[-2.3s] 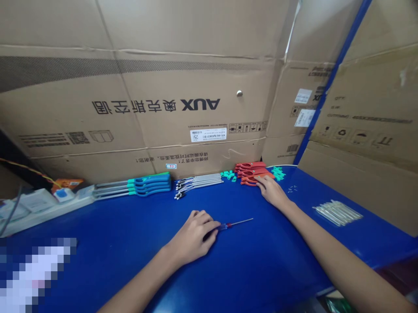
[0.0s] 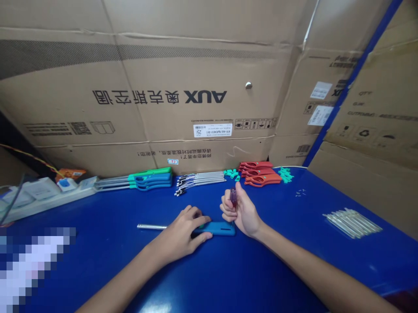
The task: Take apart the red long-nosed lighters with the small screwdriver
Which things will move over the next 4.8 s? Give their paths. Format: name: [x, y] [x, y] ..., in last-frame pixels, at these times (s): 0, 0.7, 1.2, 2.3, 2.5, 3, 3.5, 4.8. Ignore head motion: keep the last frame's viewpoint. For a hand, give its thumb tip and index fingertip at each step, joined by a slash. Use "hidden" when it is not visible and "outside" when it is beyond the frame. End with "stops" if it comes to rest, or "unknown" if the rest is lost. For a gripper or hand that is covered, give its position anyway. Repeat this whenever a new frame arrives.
left hand: [211, 235]/[213, 222] [211, 234]/[213, 221] [210, 234]/[213, 222] [210, 234]/[213, 221] [216, 238]/[215, 215] [236, 232]/[230, 224] [234, 231]/[230, 221] [232, 226]/[231, 222]
right hand: [234, 182]/[234, 206] [226, 193]/[228, 192] [227, 201]/[225, 196] [234, 199]/[225, 192] [229, 201]/[226, 194] [235, 199]/[227, 191] [235, 206]/[225, 194] [233, 200]/[223, 190]

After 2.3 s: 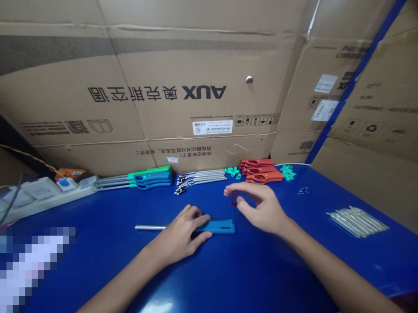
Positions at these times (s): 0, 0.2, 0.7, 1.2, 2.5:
left hand: [210, 233]/[213, 220] [216, 237]/[215, 214] [237, 231]/[231, 223] [235, 230]/[231, 220] [233, 225]/[232, 221]

